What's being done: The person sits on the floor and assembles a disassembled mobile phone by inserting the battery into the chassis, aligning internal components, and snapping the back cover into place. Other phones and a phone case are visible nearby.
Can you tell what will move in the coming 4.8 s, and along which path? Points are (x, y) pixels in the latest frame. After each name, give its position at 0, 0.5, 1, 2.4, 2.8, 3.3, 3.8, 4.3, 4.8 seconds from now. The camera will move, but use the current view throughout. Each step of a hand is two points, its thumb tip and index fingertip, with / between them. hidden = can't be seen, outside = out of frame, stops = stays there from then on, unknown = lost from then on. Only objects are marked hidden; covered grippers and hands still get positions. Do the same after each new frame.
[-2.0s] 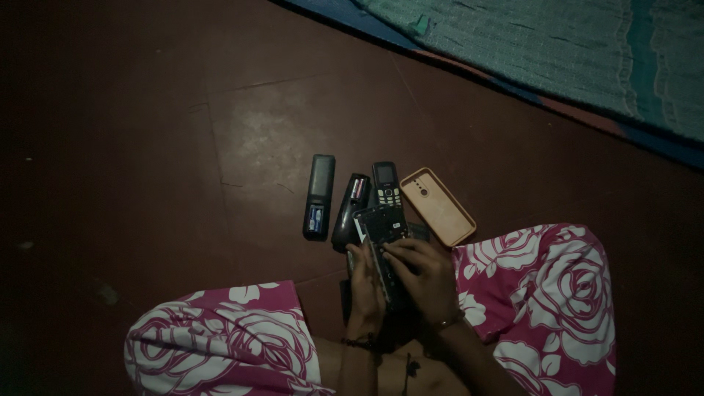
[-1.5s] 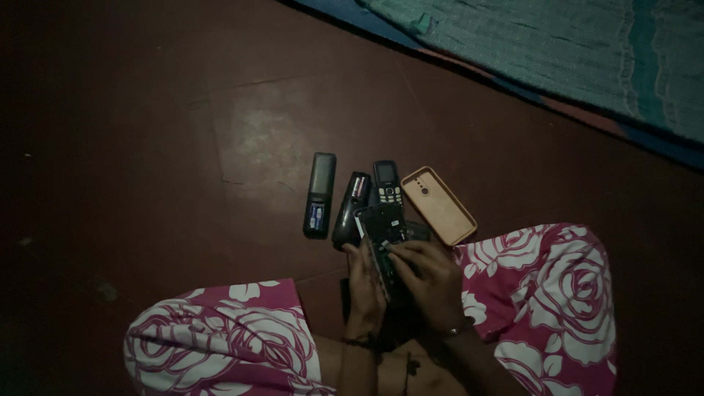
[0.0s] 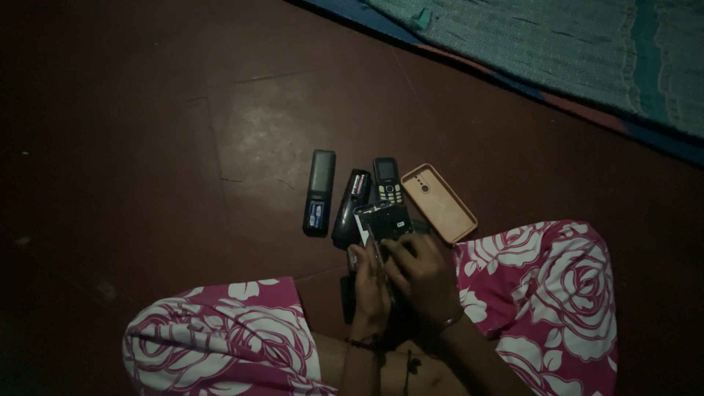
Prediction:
black opened smartphone chassis: (397, 252) (397, 252) (400, 252) (417, 261) (416, 262) (422, 266) (423, 270) stops
left hand: (350, 248)/(384, 227) (363, 259)/(383, 247) (371, 260)/(406, 244) (376, 258)/(420, 252) (376, 258)/(424, 248) (386, 258)/(429, 260) (384, 265)/(432, 271) (382, 261)/(427, 256) (385, 265)/(428, 264)
right hand: (389, 261)/(386, 242) (386, 268)/(383, 252) (391, 265)/(392, 253) (407, 260)/(434, 239) (410, 261)/(431, 246) (415, 261)/(436, 246) (410, 269)/(429, 245) (412, 268)/(427, 248) (413, 271)/(427, 242)

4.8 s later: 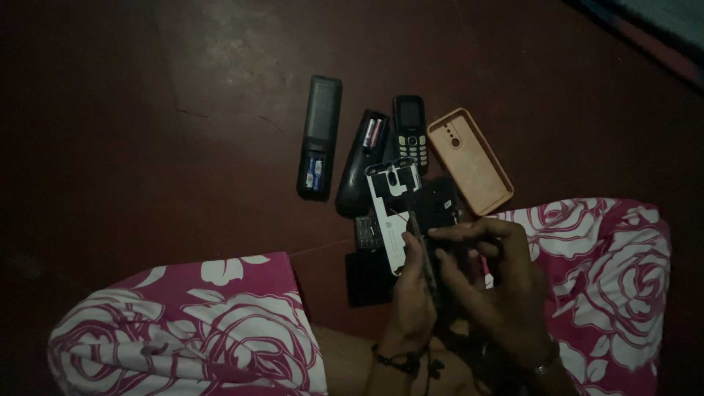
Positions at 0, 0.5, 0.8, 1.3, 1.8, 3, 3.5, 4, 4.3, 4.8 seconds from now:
left hand: (399, 237)/(453, 239) (405, 240)/(454, 236) (403, 234)/(460, 237) (408, 236)/(459, 247) (405, 236)/(461, 242) (409, 235)/(461, 240) (409, 236)/(461, 243) (415, 238)/(441, 209) (417, 237)/(437, 204) (419, 235)/(442, 208)
right hand: (442, 255)/(468, 223) (449, 252)/(475, 234) (457, 247)/(493, 237) (451, 248)/(482, 242) (454, 251)/(480, 239) (452, 256)/(474, 245) (454, 248)/(474, 243) (461, 254)/(478, 243) (458, 244)/(483, 236) (455, 244)/(483, 215)

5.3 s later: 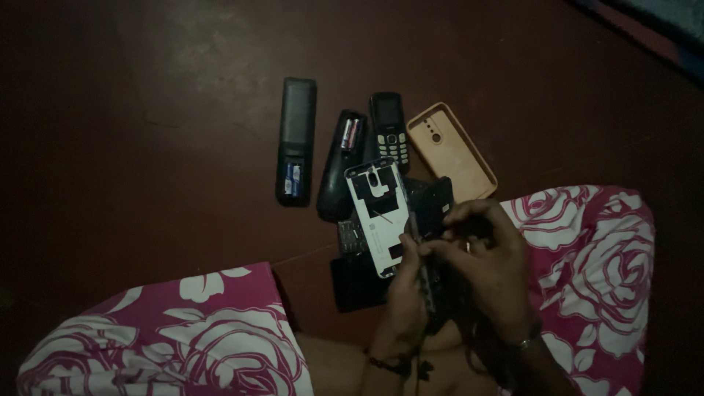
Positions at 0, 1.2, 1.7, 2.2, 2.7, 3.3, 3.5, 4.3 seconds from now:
left hand: (398, 237)/(443, 236) (392, 227)/(438, 222) (391, 227)/(440, 228) (393, 224)/(440, 224) (387, 223)/(432, 216) (385, 225)/(429, 220) (387, 225)/(428, 218) (385, 229)/(430, 227)
right hand: (432, 244)/(452, 215) (422, 241)/(446, 179) (423, 236)/(441, 182) (419, 227)/(446, 185) (431, 216)/(422, 196) (418, 229)/(425, 192) (416, 231)/(427, 192) (421, 244)/(431, 189)

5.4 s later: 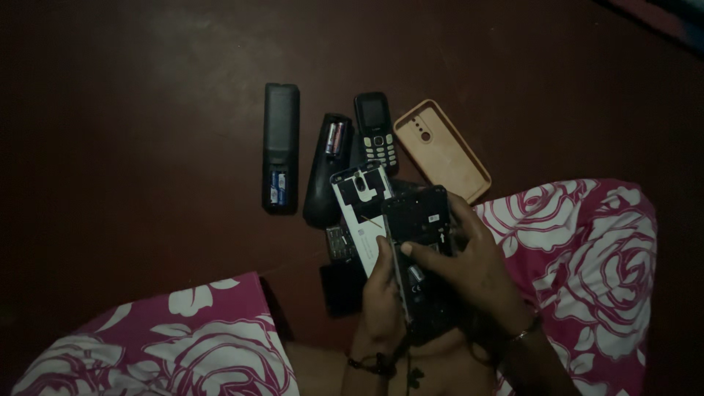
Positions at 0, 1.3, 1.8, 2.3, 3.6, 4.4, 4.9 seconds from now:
black opened smartphone chassis: (426, 262) (415, 252) (397, 233) (390, 224) (379, 218) stops
left hand: (375, 238)/(421, 238) (366, 230)/(407, 218) (370, 219)/(381, 196) (357, 208)/(370, 189) (352, 208)/(366, 198) (357, 205)/(374, 189) (362, 204)/(368, 180)
right hand: (405, 251)/(426, 196) (409, 245)/(422, 194) (402, 252)/(407, 187) (413, 227)/(401, 187) (404, 228)/(396, 181) (407, 225)/(401, 177) (410, 226)/(402, 178)

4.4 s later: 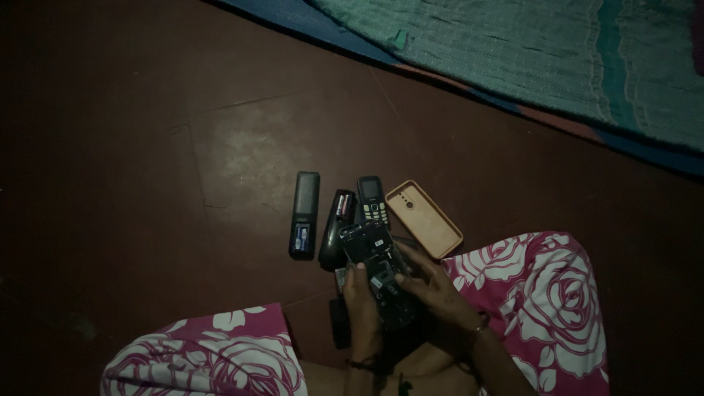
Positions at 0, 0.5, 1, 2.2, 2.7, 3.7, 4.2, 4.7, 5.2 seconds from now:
left hand: (359, 263)/(373, 253) (362, 262)/(369, 247) (363, 264)/(372, 251) (361, 267)/(366, 246) (356, 262)/(367, 257) (344, 264)/(367, 254) (355, 260)/(371, 253) stops
right hand: (396, 278)/(394, 245) (398, 279)/(395, 246) (399, 276)/(394, 246) (398, 276)/(394, 244) (392, 279)/(388, 244) (386, 290)/(389, 245) (382, 289)/(388, 246) stops

